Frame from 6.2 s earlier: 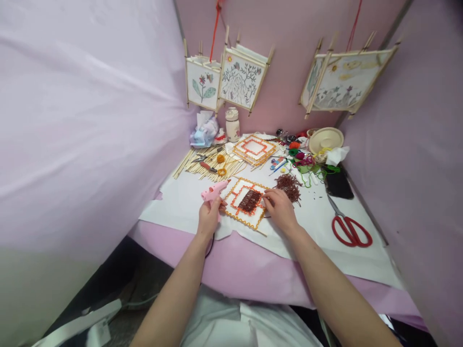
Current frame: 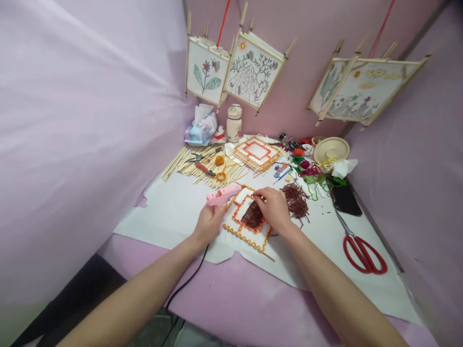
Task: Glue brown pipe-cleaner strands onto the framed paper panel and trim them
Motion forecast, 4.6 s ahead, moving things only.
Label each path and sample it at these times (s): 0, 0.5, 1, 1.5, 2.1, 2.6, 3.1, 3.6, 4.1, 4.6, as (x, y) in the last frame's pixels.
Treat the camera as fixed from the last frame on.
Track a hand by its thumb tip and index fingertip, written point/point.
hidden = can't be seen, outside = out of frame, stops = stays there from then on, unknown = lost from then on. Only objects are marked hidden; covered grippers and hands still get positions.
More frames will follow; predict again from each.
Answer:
brown pipe-cleaner strand: (301, 225) (301, 225) (301, 225) (301, 225) (301, 225) (301, 225) (306, 232) (305, 236) (306, 238) (289, 219)
right hand: (256, 195)/(252, 198) (252, 196)/(252, 200) (250, 197)/(250, 201) (249, 202)/(248, 201) (272, 196)/(270, 193) (312, 225)/(310, 227) (317, 232)/(315, 237) (319, 234)/(312, 228) (307, 239)/(303, 237) (289, 220)/(288, 222)

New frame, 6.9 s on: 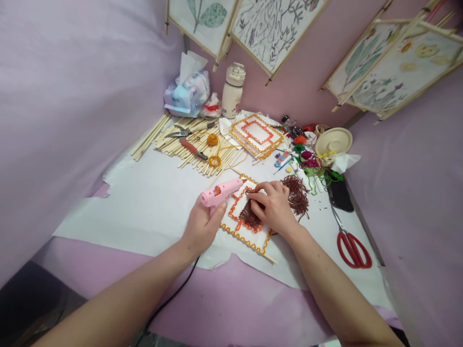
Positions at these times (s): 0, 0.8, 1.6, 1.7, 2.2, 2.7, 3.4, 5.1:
brown pipe-cleaner strand: (279, 229) (279, 229) (279, 229) (279, 229) (281, 226) (313, 221) (300, 224) (260, 194)
left hand: (225, 203)/(228, 206) (225, 203)/(228, 204) (223, 203)/(225, 208) (224, 202)/(225, 208) (224, 203)/(222, 210) (225, 203)/(223, 208) (224, 203)/(218, 215) unknown
right hand: (253, 199)/(248, 198) (252, 198)/(246, 194) (276, 197)/(270, 192) (288, 202)/(282, 198) (288, 233)/(283, 232) (317, 229)/(313, 231) (307, 239)/(299, 233) (269, 197)/(266, 202)

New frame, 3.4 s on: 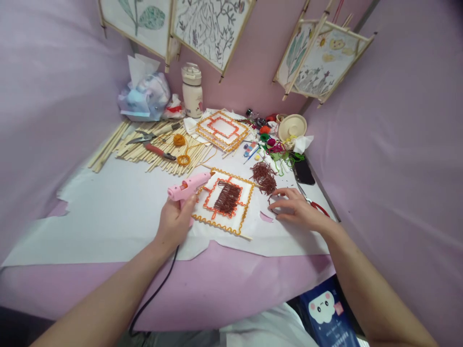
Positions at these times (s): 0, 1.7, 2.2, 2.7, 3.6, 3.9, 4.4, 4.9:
pink hot glue gun: (188, 187) hidden (196, 192) (196, 193) (195, 193) (196, 192) (195, 192) (198, 195)
brown pipe-cleaner strand: (270, 203) (228, 181) stops
right hand: (276, 214)/(270, 210) (235, 184)/(234, 189) (227, 196)/(222, 201) (229, 195)/(226, 200) (230, 195)/(223, 198) (231, 194)/(228, 197) (231, 195)/(226, 198) (230, 195)/(224, 195)

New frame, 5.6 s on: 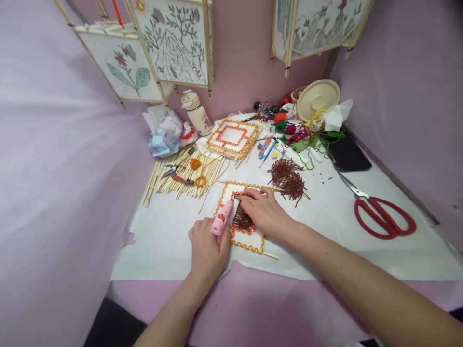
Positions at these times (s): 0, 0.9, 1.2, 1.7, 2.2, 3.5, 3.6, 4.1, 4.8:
pink hot glue gun: (222, 218) (224, 218) (224, 217) (224, 217) (224, 217) (226, 220) (226, 220) (226, 219) (190, 208)
left hand: (224, 227)/(222, 231) (226, 226)/(224, 230) (226, 226)/(224, 230) (226, 225)/(223, 230) (226, 225)/(223, 231) (226, 229)/(223, 233) (226, 229)/(223, 233) (226, 230)/(223, 234) (193, 212)/(197, 232)

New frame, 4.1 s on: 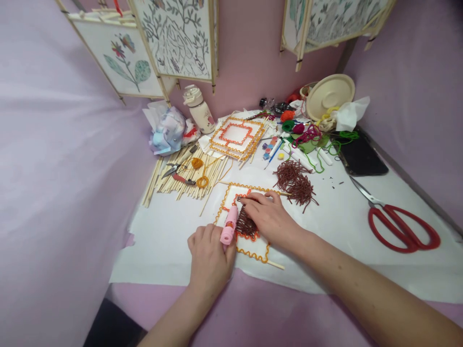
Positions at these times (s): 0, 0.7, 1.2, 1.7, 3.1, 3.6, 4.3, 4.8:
pink hot glue gun: (229, 224) (191, 212) (186, 215) (189, 214) hidden (187, 214) stops
brown pipe-cleaner strand: hidden hidden hidden hidden hidden hidden (306, 205) (304, 228)
left hand: (228, 236)/(226, 240) (195, 217)/(198, 239) (189, 221)/(203, 228) (192, 221)/(204, 227) unknown
right hand: (254, 213)/(243, 211) (251, 214)/(249, 219) (239, 199)/(240, 204) (237, 200)/(239, 204) (241, 210)/(237, 208) (239, 213)/(239, 212) (313, 202)/(308, 202) (320, 223)/(318, 227)

